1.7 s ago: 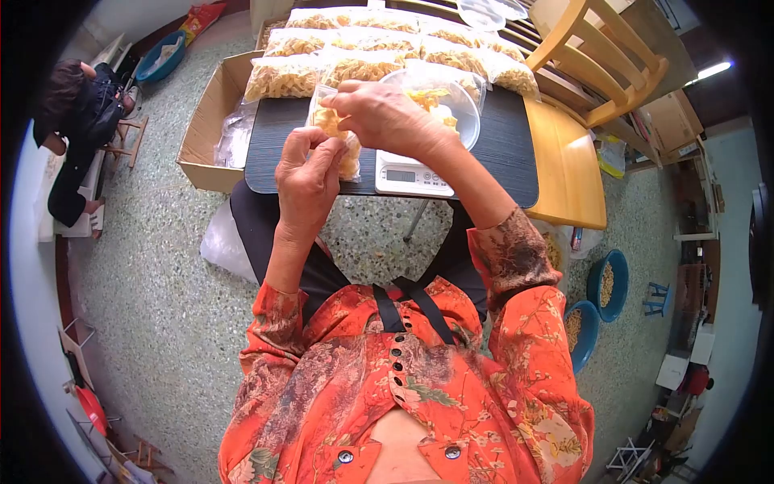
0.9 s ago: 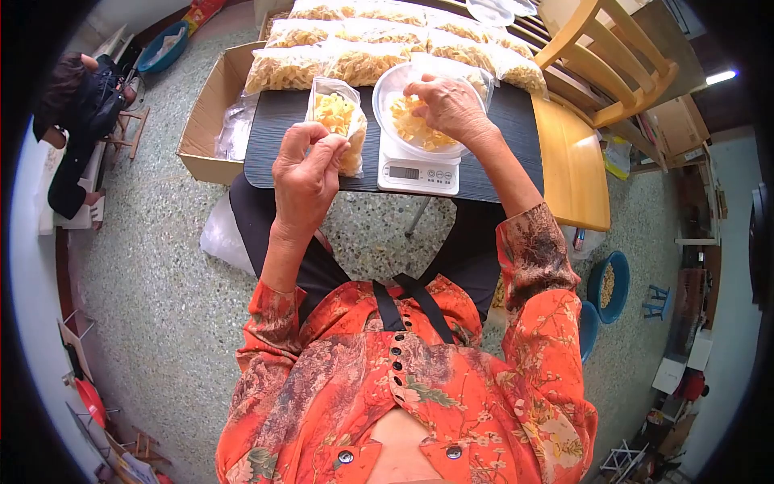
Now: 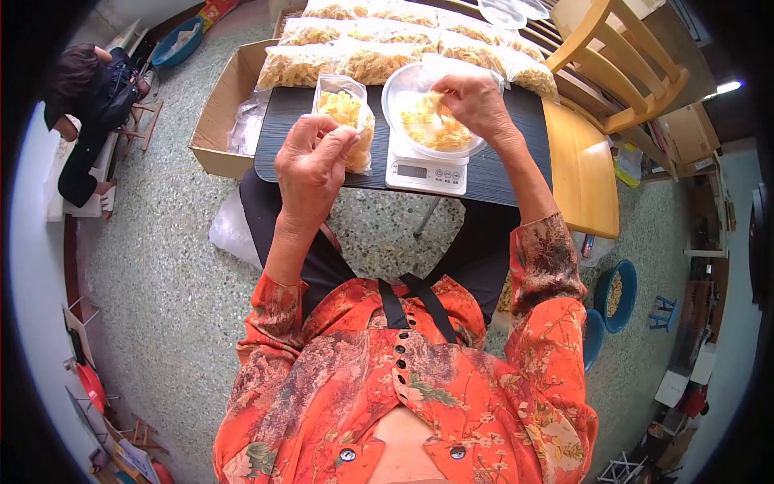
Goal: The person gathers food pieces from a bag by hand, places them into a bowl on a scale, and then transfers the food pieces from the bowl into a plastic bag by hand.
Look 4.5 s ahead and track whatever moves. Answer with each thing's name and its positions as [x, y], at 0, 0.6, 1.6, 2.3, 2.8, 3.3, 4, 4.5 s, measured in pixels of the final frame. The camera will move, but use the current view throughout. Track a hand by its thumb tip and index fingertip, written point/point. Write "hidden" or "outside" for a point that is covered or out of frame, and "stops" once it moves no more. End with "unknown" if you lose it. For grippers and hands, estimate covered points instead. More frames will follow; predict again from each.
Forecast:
handful of yellow food pieces: [443, 106] [460, 78] hidden hidden hidden hidden hidden hidden
handful of yellow food pieces: hidden hidden [425, 110] [388, 61] [343, 101] hidden hidden hidden
handful of yellow food pieces: hidden hidden hidden hidden hidden hidden [424, 115] [436, 99]
left hand: [351, 140]/[350, 131] [357, 138]/[357, 130] [357, 141]/[354, 133] [356, 139]/[355, 131] [346, 142]/[343, 134] [336, 139]/[333, 129] [351, 133]/[348, 124] [350, 134]/[347, 123]
right hand: [442, 96]/[434, 92] [468, 70]/[464, 69] [424, 106]/[420, 93] [396, 53]/[388, 50] [356, 108]/[341, 96] [428, 85]/[426, 82] [426, 116]/[425, 107] [439, 90]/[440, 90]

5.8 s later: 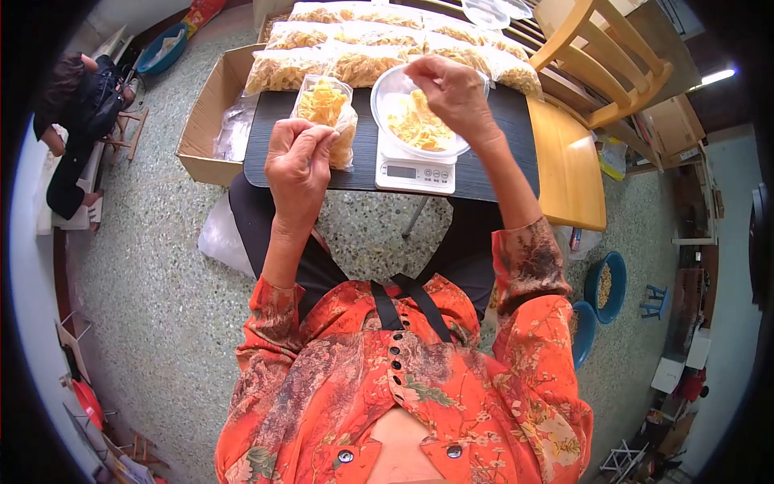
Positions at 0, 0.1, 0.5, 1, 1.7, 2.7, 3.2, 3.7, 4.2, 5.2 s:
handful of yellow food pieces: hidden hidden [422, 106] [432, 86] [327, 119] hidden hidden hidden hidden hidden
handful of yellow food pieces: hidden hidden hidden hidden hidden [425, 121] [432, 114] [436, 98] [398, 80] [332, 111]
right hand: [419, 77]/[408, 70] [429, 92]/[428, 84] [420, 110]/[424, 94] [429, 87]/[433, 84] [341, 123]/[336, 118] [431, 134]/[422, 110] [435, 117]/[431, 104] [438, 99]/[438, 88] [404, 81]/[395, 75] [344, 115]/[340, 111]

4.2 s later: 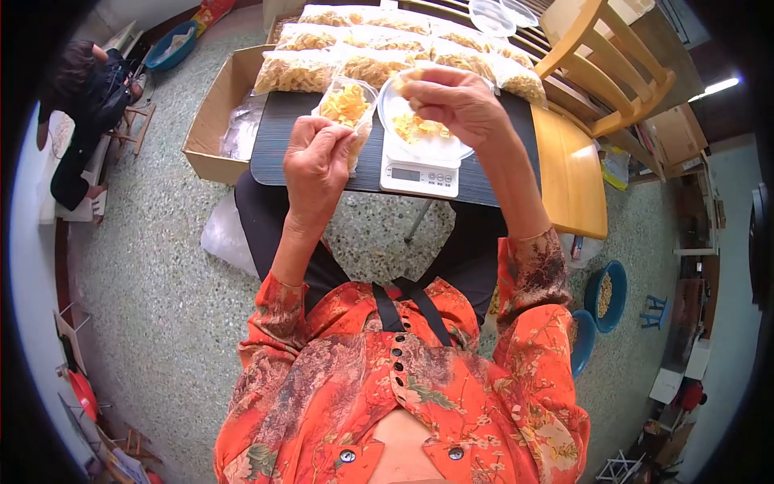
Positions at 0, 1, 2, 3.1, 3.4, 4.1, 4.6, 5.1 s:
handful of yellow food pieces: [406, 83] [341, 112] hidden hidden hidden hidden hidden hidden
handful of yellow food pieces: hidden hidden [413, 123] [440, 90] [398, 81] hidden hidden hidden
right hand: [413, 84]/[403, 79] [352, 116]/[349, 112] [411, 135]/[403, 105] [438, 87]/[436, 85] [405, 76]/[402, 76] [367, 102]/[359, 92] [444, 125]/[432, 111] [421, 127]/[425, 103]

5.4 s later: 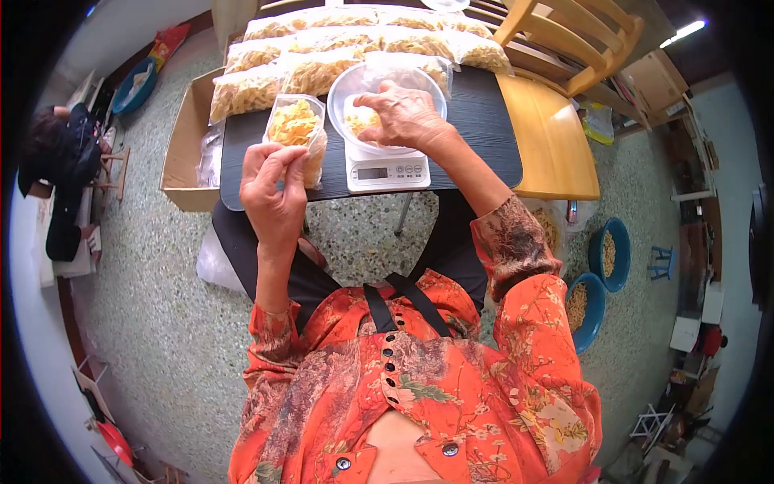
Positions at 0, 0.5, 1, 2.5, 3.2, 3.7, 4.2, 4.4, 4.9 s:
clear plastic bag of food pieces: [298, 137] [303, 133] [299, 130] [289, 133] [222, 163] [206, 183] [267, 135] [278, 129] [282, 129]
handful of yellow food pieces: [360, 122] [366, 124] [392, 68] [303, 123] hidden hidden hidden hidden hidden
single yellow food piece: hidden hidden hidden [244, 140] hidden hidden [286, 86] [292, 104] [310, 149]
left hand: [300, 158]/[300, 149] [306, 156]/[305, 147] [314, 152]/[309, 144] [318, 155]/[316, 148] [231, 171]/[223, 166] [209, 191]/[204, 183] [276, 147]/[272, 139] [289, 138]/[285, 131] [290, 140]/[286, 132]
right hand: [363, 139]/[359, 106] [373, 116]/[372, 115] [390, 62]/[387, 59] [320, 125]/[311, 121] [305, 114]/[295, 104] [276, 150]/[271, 143] [282, 104]/[286, 77] [274, 110]/[274, 81] [386, 126]/[382, 129]

